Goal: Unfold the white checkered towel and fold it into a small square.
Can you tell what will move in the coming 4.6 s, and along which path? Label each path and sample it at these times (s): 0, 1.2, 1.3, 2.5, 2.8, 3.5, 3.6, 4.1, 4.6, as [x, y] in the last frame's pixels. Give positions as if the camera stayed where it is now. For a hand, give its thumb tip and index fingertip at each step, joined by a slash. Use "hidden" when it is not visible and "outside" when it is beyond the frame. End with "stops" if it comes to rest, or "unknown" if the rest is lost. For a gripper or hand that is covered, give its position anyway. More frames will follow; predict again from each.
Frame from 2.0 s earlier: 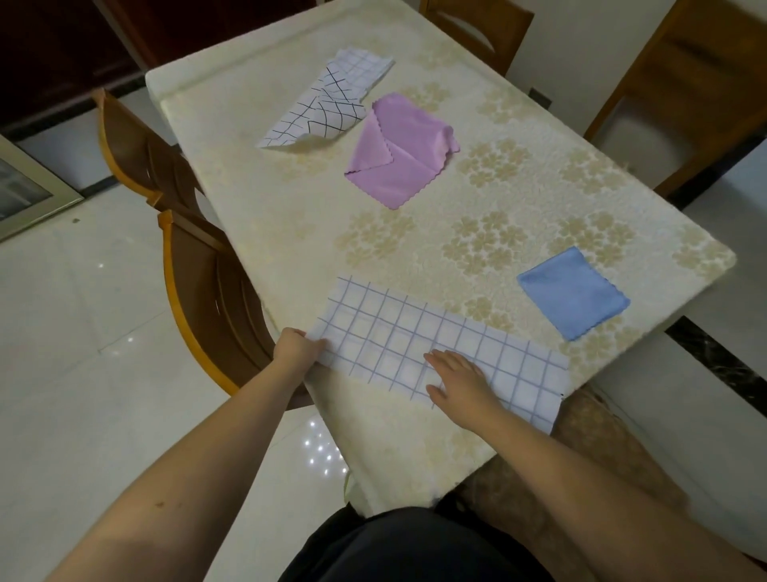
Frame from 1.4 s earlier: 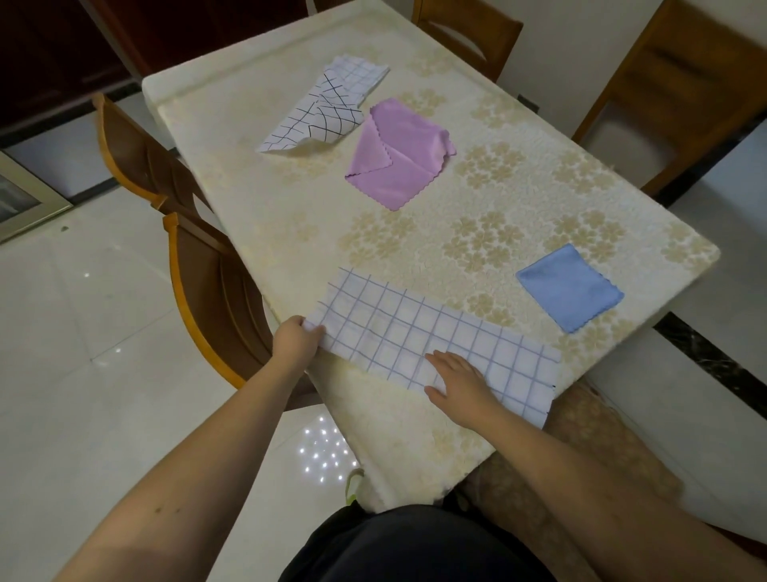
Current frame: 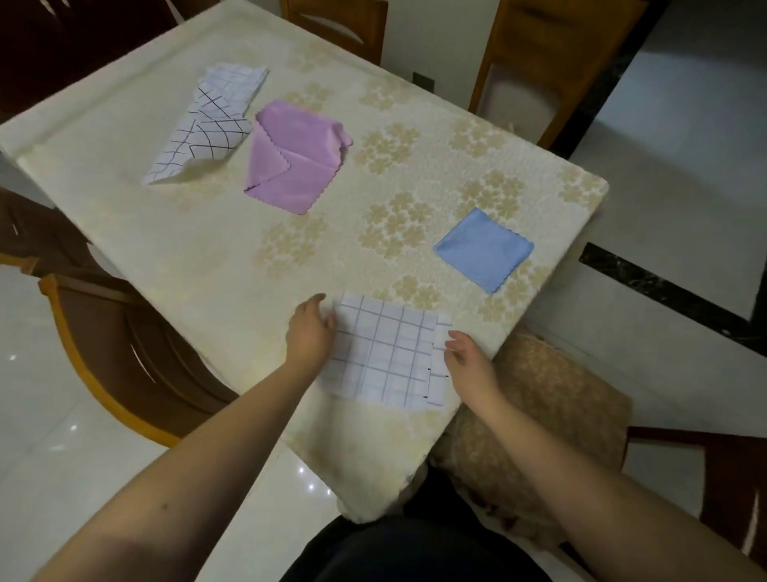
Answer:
white checkered towel: [386, 352] [394, 354] [395, 355] [425, 369] [418, 369] [342, 312] [343, 315] [340, 321] [339, 330]
left hand: [331, 312]/[323, 299] [347, 330]/[326, 321] [346, 332]/[329, 325] [379, 331]/[377, 314] [371, 329]/[363, 330] [326, 357]/[321, 358] [325, 360]/[321, 378] [315, 354]/[333, 368] [310, 348]/[292, 343]
right hand: [448, 350]/[448, 334] [456, 333]/[457, 337] [458, 336]/[463, 333] [451, 312]/[442, 297] [456, 327]/[452, 310] [399, 361]/[404, 342] [401, 359]/[406, 341] [400, 351]/[402, 348] [396, 363]/[400, 352]

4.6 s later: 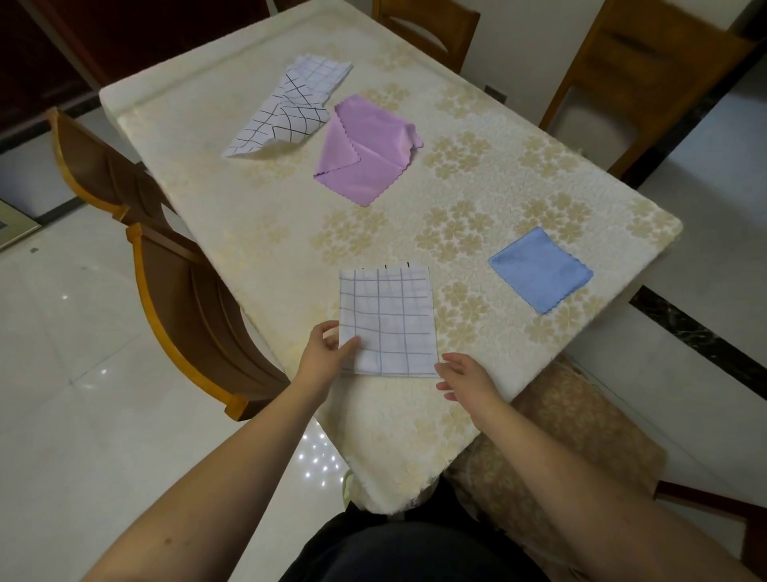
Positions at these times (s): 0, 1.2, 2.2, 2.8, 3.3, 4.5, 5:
white checkered towel: [387, 322] [393, 332] [394, 320] [413, 280] [414, 346] [418, 346] [423, 335]
left hand: [358, 334]/[340, 326] [350, 372]/[338, 348] [357, 276]/[340, 282] [370, 234]/[365, 237] [367, 374]/[365, 373] [379, 334]/[360, 332] [388, 310]/[384, 300]
right hand: [438, 364]/[441, 355] [433, 362]/[435, 367] [443, 316]/[458, 273] [473, 253]/[472, 249] [449, 384]/[450, 381] [460, 330]/[467, 312] [450, 338]/[466, 342]

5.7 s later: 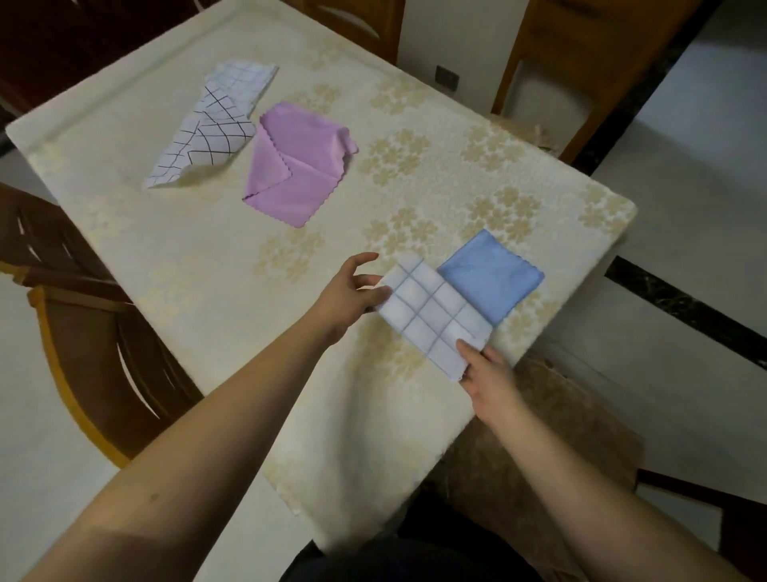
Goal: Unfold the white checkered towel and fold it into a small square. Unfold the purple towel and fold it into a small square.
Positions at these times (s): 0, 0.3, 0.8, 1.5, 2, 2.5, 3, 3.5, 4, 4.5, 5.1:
purple towel: [298, 162] [298, 162] [298, 162] [298, 162] [298, 162] [298, 163] [302, 198] [315, 302] [341, 340] [356, 370] [343, 373]
left hand: [388, 288]/[379, 259] [369, 310]/[363, 298] [360, 336]/[359, 330] [312, 333]/[323, 332] [279, 270]/[283, 257] [302, 243]/[303, 224] [301, 287]/[309, 258] [307, 425]/[324, 391] [320, 379]/[317, 351] [298, 406]/[289, 400] [267, 368]/[258, 381]
right hand: [456, 345]/[453, 338] [472, 350]/[475, 345] [472, 348]/[470, 357] [408, 337]/[403, 338] [344, 332]/[344, 322] [316, 314]/[318, 299] [318, 314]/[324, 306] [328, 362]/[324, 358] [376, 391]/[379, 393] [411, 420]/[415, 434] [401, 377]/[400, 362]

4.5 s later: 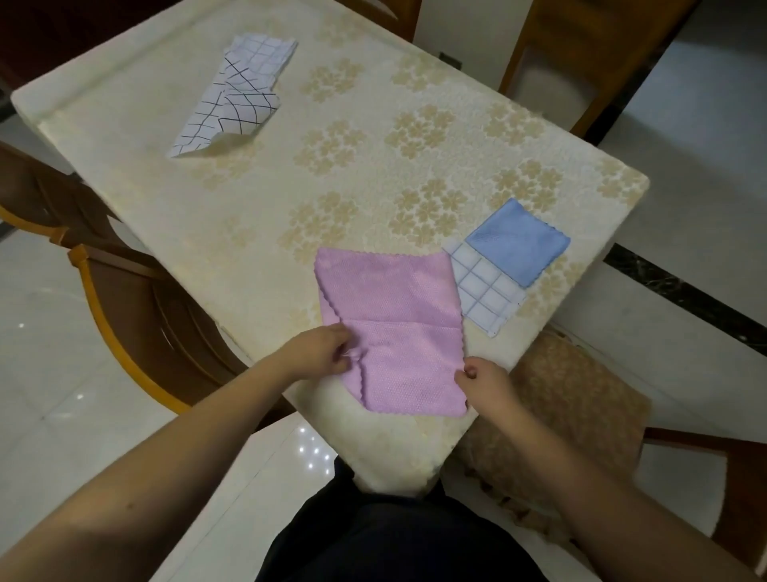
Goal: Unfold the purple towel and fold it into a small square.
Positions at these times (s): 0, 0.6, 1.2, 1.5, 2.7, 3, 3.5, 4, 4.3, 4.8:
purple towel: [397, 330] [379, 335] [382, 322] [386, 318] [373, 325] [369, 325] [401, 330] [412, 335] [413, 343] [407, 340]
left hand: [346, 362]/[338, 357] [311, 329]/[303, 341] [299, 300]/[302, 288] [294, 283]/[299, 277] [295, 311]/[285, 321] [300, 316]/[293, 325] [375, 335]/[376, 327] [413, 383]/[408, 377] [371, 336]/[363, 326] [366, 339]/[356, 341]
right hand: [458, 372]/[461, 385] [445, 332]/[442, 320] [462, 318]/[463, 307] [469, 306]/[471, 297] [413, 371]/[409, 361] [414, 334]/[413, 318] [424, 307]/[411, 312] [449, 335]/[446, 328] [452, 332]/[459, 317] [446, 324]/[453, 309]

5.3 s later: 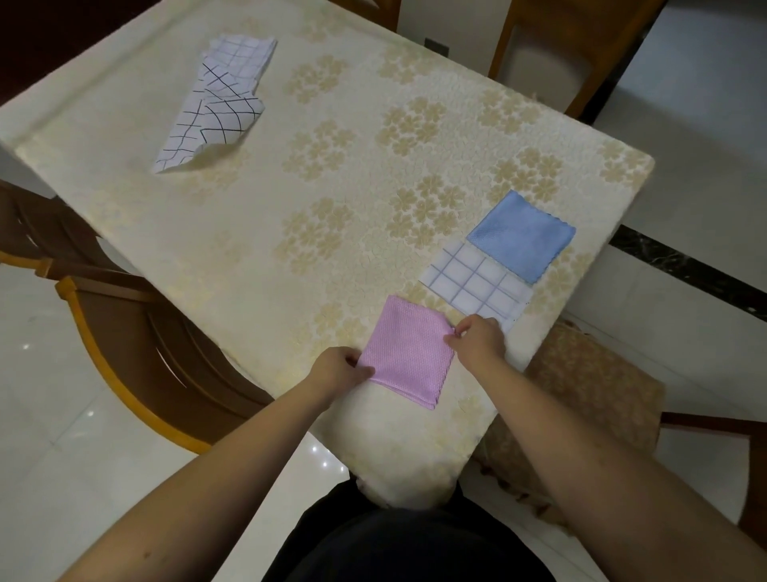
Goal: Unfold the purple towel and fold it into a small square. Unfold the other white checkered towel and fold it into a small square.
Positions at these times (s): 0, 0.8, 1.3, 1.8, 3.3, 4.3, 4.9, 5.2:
purple towel: [407, 350] [441, 313] [503, 282] [511, 240] [520, 239] stops
white towel with black grid: [218, 103] [218, 103] [218, 103] [218, 103] [218, 103] [218, 103] [212, 105] [225, 135]
left hand: [369, 367]/[365, 370] [452, 280]/[461, 271] [483, 259]/[497, 246] [492, 229]/[488, 222] [511, 247]/[512, 223] [224, 192]/[211, 167] [213, 172]/[204, 148] [236, 198]/[240, 175]
right hand: [445, 336]/[458, 332] [480, 300]/[454, 314] [558, 286]/[557, 278] [581, 217]/[585, 205] [515, 264]/[514, 253] [309, 223]/[308, 187] [220, 182]/[216, 149] [239, 158]/[247, 179]

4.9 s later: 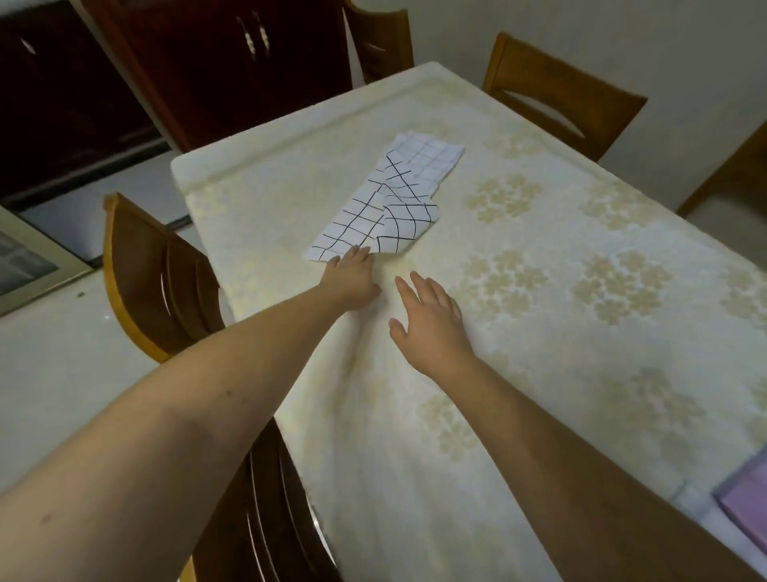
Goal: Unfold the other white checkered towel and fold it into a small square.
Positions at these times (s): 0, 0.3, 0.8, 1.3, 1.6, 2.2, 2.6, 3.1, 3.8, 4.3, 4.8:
white towel with black grid: [387, 202] [397, 241] [463, 394] [553, 531] [544, 520] [518, 534] [533, 509] [547, 543] [560, 548] [598, 492] [644, 427]
left hand: [375, 284]/[371, 252] [400, 332]/[412, 303] [456, 563]/[465, 556] [478, 522]/[459, 495] [514, 495]/[497, 517] [484, 497]/[472, 502] [427, 442]/[423, 447] [445, 456]/[429, 431] [440, 458]/[447, 443] [479, 396]/[477, 396] [489, 357]/[492, 343]
right hand: [394, 317]/[401, 274] [431, 298]/[420, 311] [543, 466]/[550, 466] outside outside [565, 498]/[582, 472] outside outside outside outside outside

